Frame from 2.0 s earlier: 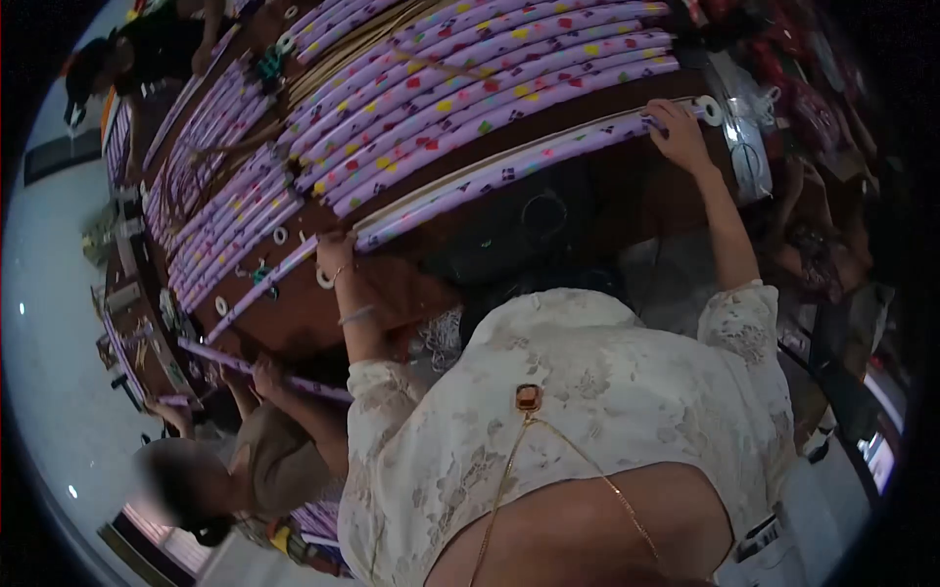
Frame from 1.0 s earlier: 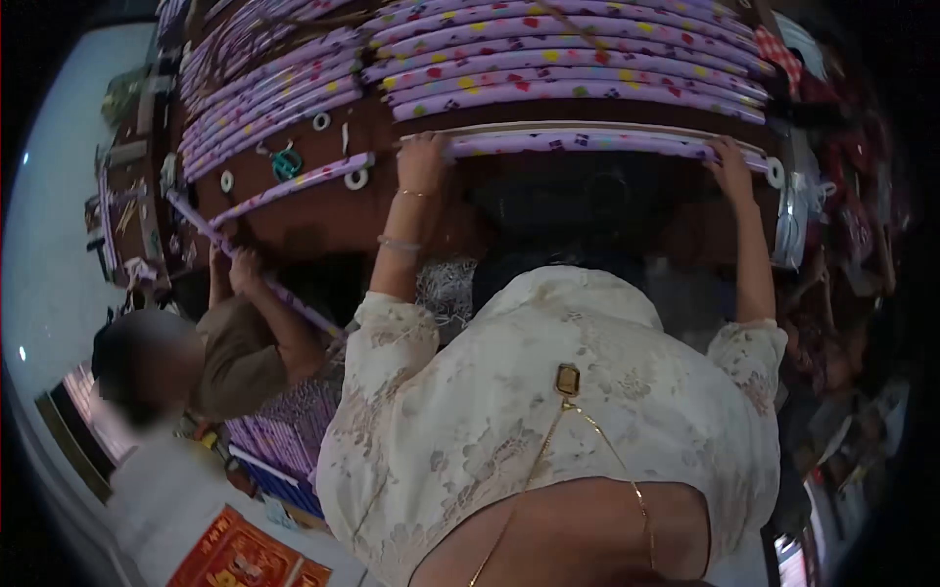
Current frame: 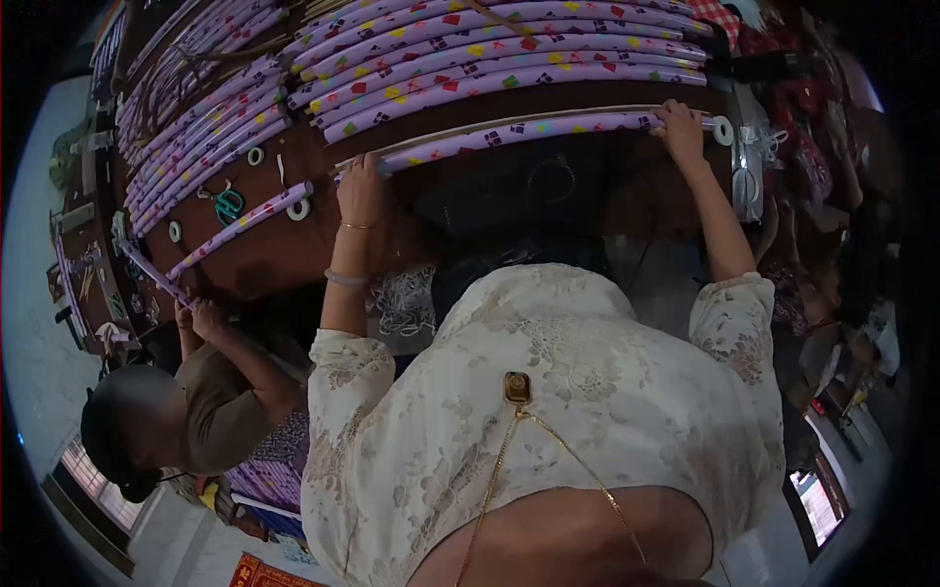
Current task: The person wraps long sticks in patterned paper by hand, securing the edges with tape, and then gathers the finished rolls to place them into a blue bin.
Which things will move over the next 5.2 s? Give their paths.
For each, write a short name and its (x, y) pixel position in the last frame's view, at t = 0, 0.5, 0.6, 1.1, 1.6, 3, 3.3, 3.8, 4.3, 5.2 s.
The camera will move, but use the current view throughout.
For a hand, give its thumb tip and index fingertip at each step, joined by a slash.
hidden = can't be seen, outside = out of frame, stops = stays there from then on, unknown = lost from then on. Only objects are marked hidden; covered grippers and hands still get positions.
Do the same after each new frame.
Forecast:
purple patterned paper roll: (520, 131) (518, 126) (518, 126) (514, 124) (518, 113) (541, 106) (554, 105) (557, 104) (548, 105) (506, 110)
left hand: (384, 173)/(375, 158) (384, 170)/(377, 152) (383, 171)/(372, 153) (371, 165)/(373, 147) (376, 159)/(374, 140) (367, 141)/(365, 135) (366, 143)/(364, 136) (364, 143)/(363, 136) (362, 144)/(361, 137) (438, 121)/(449, 141)
right hand: (656, 132)/(656, 111) (656, 127)/(656, 107) (657, 127)/(657, 107) (657, 122)/(655, 104) (658, 120)/(652, 95) (535, 136)/(528, 106) (628, 128)/(625, 100) (631, 116)/(637, 89) (699, 113)/(709, 92) (635, 113)/(622, 91)

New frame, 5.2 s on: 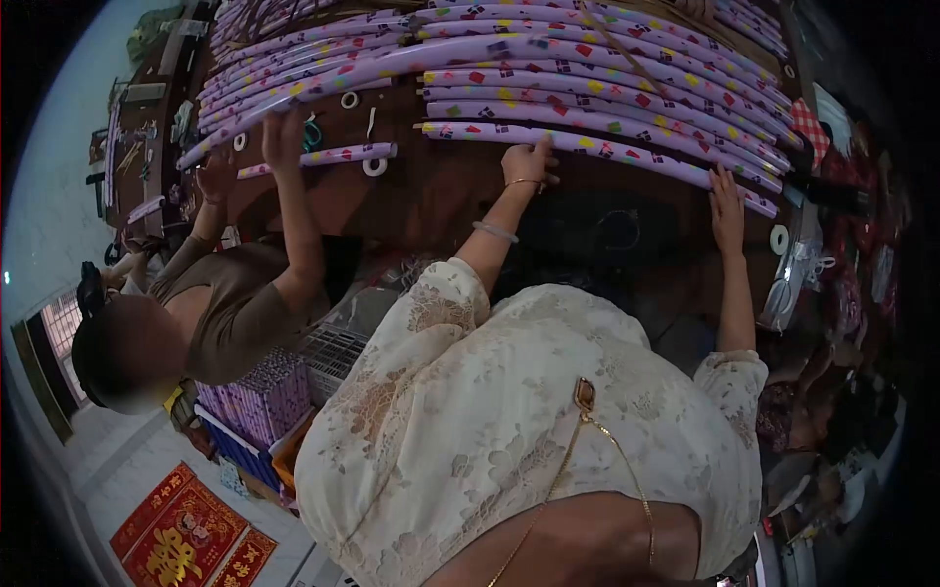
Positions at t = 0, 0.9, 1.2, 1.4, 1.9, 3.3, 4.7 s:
purple patterned paper roll: (609, 150) (611, 149) (588, 144) (578, 142) (612, 150) stops
left hand: (549, 136)/(549, 158) (509, 127)/(516, 149) (509, 126)/(515, 146) (509, 126)/(517, 148) (518, 128)/(526, 147) (476, 131)/(493, 147) (451, 128)/(444, 135)
right hand: (714, 194)/(711, 170) (626, 153)/(634, 147) (609, 144)/(616, 140) (616, 147)/(619, 143) (577, 138)/(589, 132) (569, 150)/(538, 133) (561, 159)/(540, 134)

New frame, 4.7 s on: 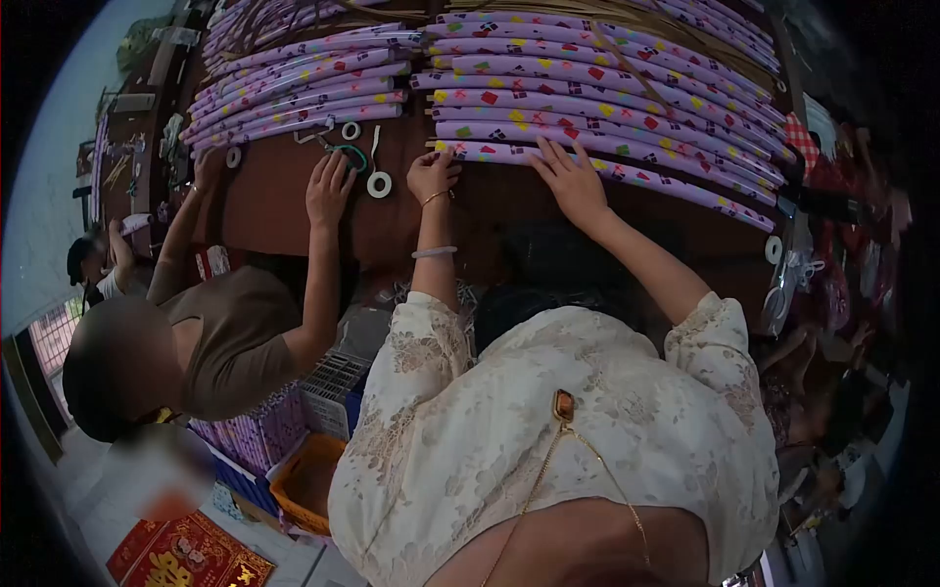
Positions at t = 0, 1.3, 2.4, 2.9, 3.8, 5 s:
purple patterned paper roll: (609, 170) (609, 178) (595, 166) (594, 163) (596, 152) (575, 164)
left hand: (449, 147)/(441, 154) (447, 145)/(442, 155) (441, 144)/(440, 148) (442, 141)/(441, 146) (419, 138)/(403, 140) (449, 141)/(450, 145)
right hand: (558, 178)/(538, 154) (623, 173)/(626, 173) (698, 195)/(696, 188) (664, 183)/(671, 176) (667, 183)/(676, 164) (651, 191)/(659, 163)

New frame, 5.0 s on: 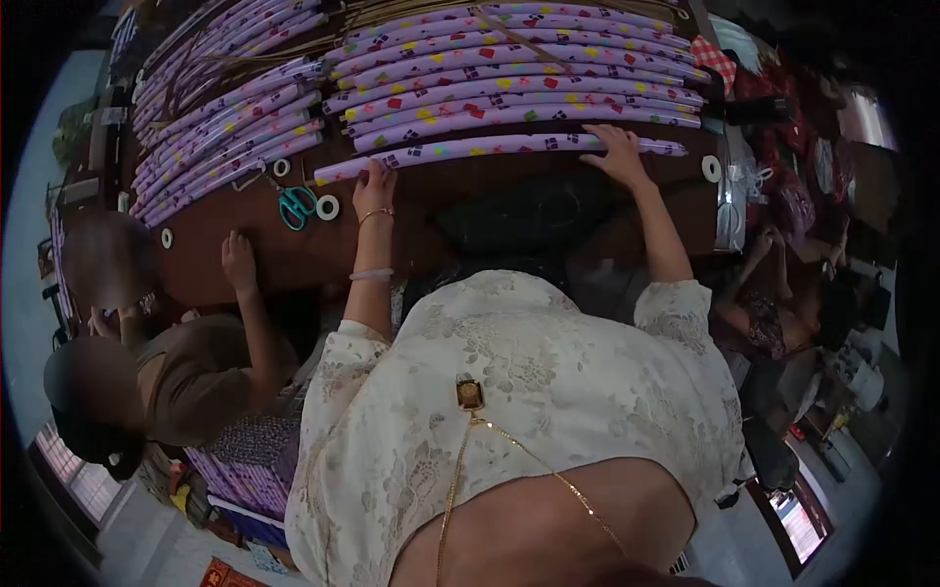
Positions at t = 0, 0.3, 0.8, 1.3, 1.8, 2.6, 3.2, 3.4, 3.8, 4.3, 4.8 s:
purple patterned paper roll: (507, 144) (486, 139) (526, 132) (512, 136) (498, 140) stops
purple patterned paper roll: hidden hidden hidden (215, 127) (210, 111) (188, 205) (216, 227) (234, 222) (238, 222) (243, 226) (246, 226)
left hand: (370, 158)/(373, 161) (353, 166)/(356, 164) (394, 168)/(395, 169) (341, 206)/(308, 205) (390, 241)/(366, 213) (213, 183)/(219, 176) (249, 209)/(259, 200) (273, 200)/(278, 204) (271, 212)/(268, 203) (264, 221)/(261, 205) (256, 211)/(263, 190)
right hand: (588, 154)/(589, 124) (580, 147)/(582, 124) (605, 139)/(603, 118) (521, 128)/(513, 111) (310, 77)/(306, 56) (309, 158)/(296, 135) (358, 210)/(337, 188) (360, 228)/(351, 194) (307, 146)/(292, 134) (314, 150)/(302, 136) (290, 169)/(294, 159)

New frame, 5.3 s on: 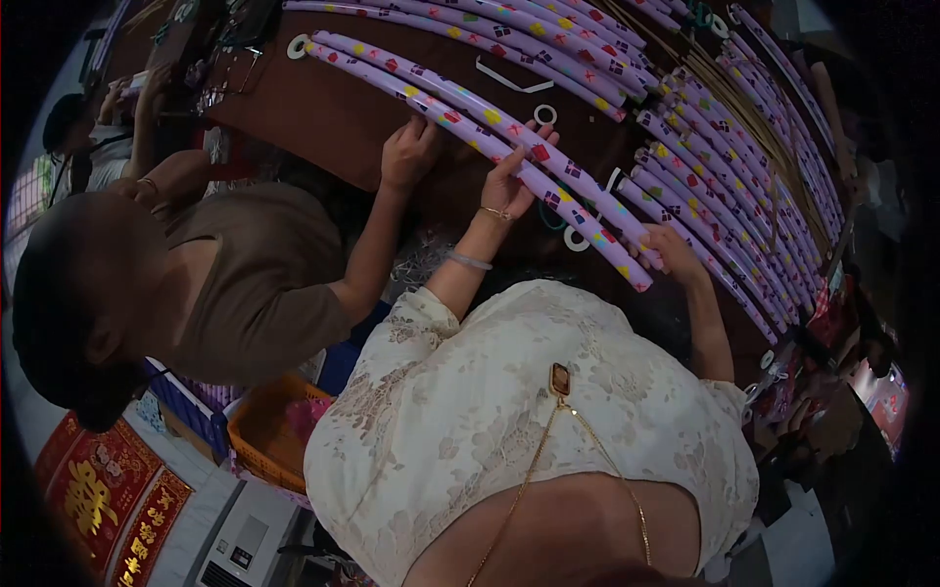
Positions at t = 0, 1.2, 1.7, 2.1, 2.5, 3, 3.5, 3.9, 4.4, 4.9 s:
purple patterned paper roll: (485, 142) (462, 140) (461, 134) (469, 140) (474, 142) (468, 144) (458, 138) (450, 130) (450, 126) (479, 148)
purple patterned paper roll: (502, 125) (479, 128) (479, 120) (486, 127) (492, 126) (487, 128) (480, 127) (473, 120) (474, 117) (485, 139)
purple patterned paper roll: hidden hidden outside (473, 2) (473, 40) (495, 117) (485, 113) (472, 104) (472, 102) (505, 128)
left hand: (523, 148)/(536, 124) (517, 184)/(528, 145) (523, 158)/(529, 141) (522, 156)/(531, 136) (519, 154)/(529, 130) (521, 162)/(537, 143) (517, 165)/(537, 149) (521, 167)/(534, 157) stops
right hand: (640, 235)/(633, 247) (609, 289)/(606, 267) (624, 254)/(621, 242) (609, 72)/(617, 49) (619, 115)/(632, 94) (627, 245)/(630, 228) (511, 101)/(514, 94) (453, 75)/(461, 84) (459, 62)/(472, 79) (513, 47)/(524, 34)

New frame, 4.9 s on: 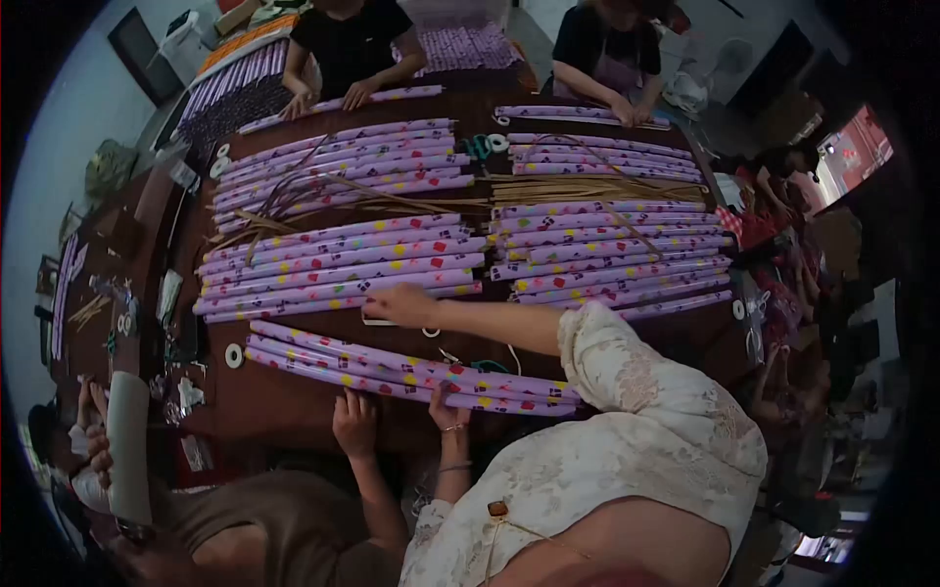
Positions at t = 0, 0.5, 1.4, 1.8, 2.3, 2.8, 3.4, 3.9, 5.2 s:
purple patterned paper roll: (399, 390) (407, 392) (428, 395) (409, 392) (398, 402) (390, 458) outside outside outside
purple patterned paper roll: (402, 377) (409, 379) (430, 381) (410, 379) (400, 391) (386, 446) (418, 574) outside outside
purple patterned paper roll: (407, 364) (412, 363) (428, 363) (408, 363) (386, 368) (365, 416) outside outside outside
black bag: hidden hidden (625, 398) (625, 398) (625, 398) (625, 398) (522, 393) (474, 427) hidden
left hand: (437, 385)/(444, 369) (433, 386)/(437, 359) (437, 382)/(441, 358) (438, 379)/(436, 364) (442, 395)/(426, 372) (401, 452)/(379, 419) outside outside outside
right hand: (370, 307)/(371, 288) (526, 145)/(525, 133) (553, 385)/(544, 371) (553, 414)/(535, 372) (563, 431)/(548, 388) (581, 385)/(572, 352) (558, 376)/(527, 349) (529, 382)/(519, 379) outside

